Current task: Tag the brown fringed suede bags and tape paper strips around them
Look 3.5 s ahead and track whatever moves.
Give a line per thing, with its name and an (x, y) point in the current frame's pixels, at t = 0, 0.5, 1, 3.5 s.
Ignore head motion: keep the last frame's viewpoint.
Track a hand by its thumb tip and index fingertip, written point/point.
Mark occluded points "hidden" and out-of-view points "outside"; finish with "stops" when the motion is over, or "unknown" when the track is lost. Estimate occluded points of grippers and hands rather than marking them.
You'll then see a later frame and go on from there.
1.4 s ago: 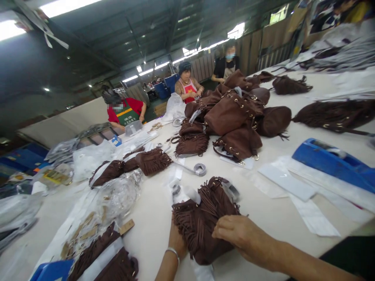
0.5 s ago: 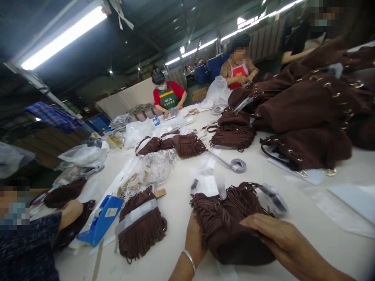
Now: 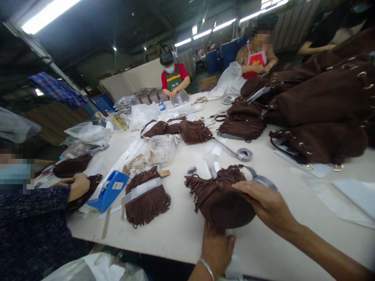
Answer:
brown fringed suede bag: (221, 198) (215, 196) (217, 196) (212, 184)
left hand: (235, 239)/(227, 219) (236, 238)/(228, 227) (204, 228)/(205, 214) (163, 177)/(166, 174)
right hand: (246, 193)/(233, 189) (233, 193)/(223, 191) (230, 198)/(222, 191) (163, 133)/(163, 134)

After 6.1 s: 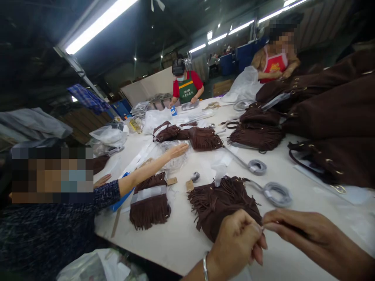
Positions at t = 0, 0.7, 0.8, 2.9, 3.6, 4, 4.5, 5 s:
white tag string: (262, 228) (203, 196) (204, 196) hidden (182, 158) (192, 167) (194, 182) (188, 182)
small plastic-wrapped strap coil: (195, 176) (195, 176) (195, 176) (195, 176) (195, 176) (195, 176) (191, 174) (182, 173)
left hand: (258, 225)/(258, 235) (198, 192)/(198, 196) (192, 190)/(192, 192) (179, 163)/(185, 168) (183, 158)/(182, 163) (191, 174)/(186, 177) (188, 182)/(187, 183) (183, 176)/(181, 176)

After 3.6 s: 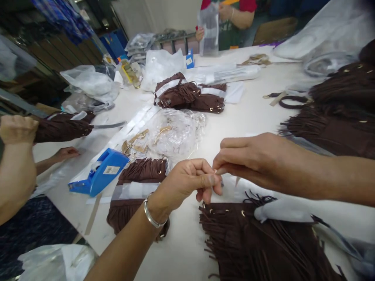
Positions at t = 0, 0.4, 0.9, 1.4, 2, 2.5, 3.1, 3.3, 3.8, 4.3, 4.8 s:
brown fringed suede bag: (264, 244) (264, 244) (264, 244) (264, 244) (251, 234) (240, 221) (218, 203) stops
white tag string: (216, 172) (220, 173) (213, 194) (204, 192) (202, 195) (200, 193) (196, 189) (196, 193) (201, 194) (201, 195) (200, 197)
small plastic-wrapped strap coil: (215, 181) (215, 181) (208, 174) (195, 170) (193, 171) (193, 171) (190, 173) (185, 175) (178, 182) stops
left hand: (223, 175)/(214, 181) (213, 184)/(203, 185) (202, 187)/(201, 189) (197, 178)/(192, 173) (208, 224)/(208, 210) (202, 212)/(201, 223) (200, 190)/(195, 191) (199, 191)/(196, 193) (190, 194)/(192, 196) stops
right hand: (223, 168)/(221, 172) (223, 174)/(224, 178) (221, 192)/(219, 194) (210, 190)/(209, 192) (205, 191)/(208, 193) (203, 189)/(207, 192) (196, 185)/(200, 188) (197, 189)/(201, 192) (205, 192)/(207, 195) (205, 192)/(206, 196) (205, 194)/(205, 199)

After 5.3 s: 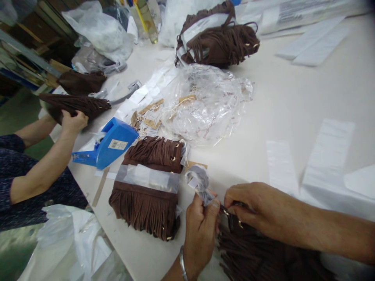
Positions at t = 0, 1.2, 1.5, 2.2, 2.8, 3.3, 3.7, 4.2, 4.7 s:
brown fringed suede bag: (275, 254) (282, 277) (279, 278) outside outside outside outside outside outside
kraft paper hang tag: hidden hidden hidden hidden hidden hidden hidden (212, 205) (177, 233)
white tag string: (224, 210) (219, 213) (214, 212) (224, 194) (226, 204) (214, 200) (229, 198) (237, 195) hidden
small plastic-wrapped strap coil: (197, 179) (205, 170) (205, 170) (205, 170) (205, 170) (206, 169) (205, 174) stops
left hand: (214, 200)/(215, 200) (217, 216)/(199, 184) (208, 212)/(198, 184) (222, 204)/(223, 207) (227, 214)/(233, 201) (232, 213)/(218, 185) (239, 209)/(224, 175) (214, 202)/(214, 204) (179, 248)/(171, 227)
right hand: (233, 210)/(234, 217) (232, 206)/(223, 206) (228, 209)/(224, 214) (229, 200)/(230, 204) (239, 194)/(228, 194) (251, 195)/(241, 189) (245, 219)/(230, 215) (243, 203)/(244, 200) (248, 219)/(244, 209)

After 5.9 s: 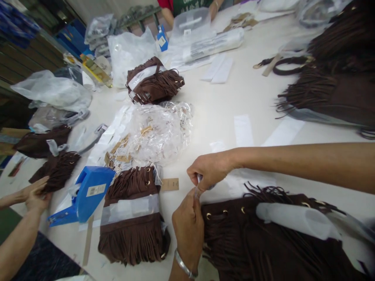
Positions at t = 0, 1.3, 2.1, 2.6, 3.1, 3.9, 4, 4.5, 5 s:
brown fringed suede bag: (270, 240) (285, 228) (298, 206) (299, 220) (300, 238) outside outside outside outside
small plastic-wrapped strap coil: (202, 181) (222, 201) hidden hidden hidden hidden hidden hidden hidden
left hand: (196, 197)/(200, 189) (220, 217)/(225, 217) unknown
right hand: (202, 196)/(198, 186) (236, 209)/(219, 193) (256, 214)/(232, 206) unknown

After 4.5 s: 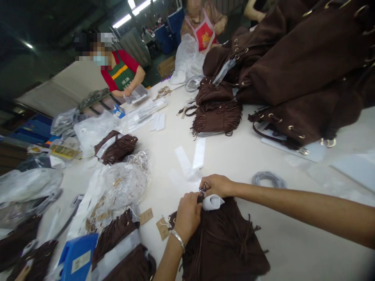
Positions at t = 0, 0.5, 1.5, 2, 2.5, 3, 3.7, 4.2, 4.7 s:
brown fringed suede bag: (220, 240) (219, 235) (205, 221) (212, 219) (218, 217) (217, 207) (215, 210) (208, 203) (206, 207)
large plastic-wrapped strap coil: (269, 183) (269, 183) (269, 184) (251, 169) (227, 163) (206, 186) hidden hidden hidden
left hand: (199, 204)/(202, 196) (202, 196)/(208, 193) (263, 245)/(247, 226) unknown
right hand: (205, 196)/(202, 188) (244, 223)/(229, 214) (275, 180)/(275, 177) (250, 162)/(248, 158) (226, 156)/(225, 153) (205, 189)/(196, 184) (208, 202)/(206, 204) (213, 197)/(205, 201) (224, 207)/(213, 205)

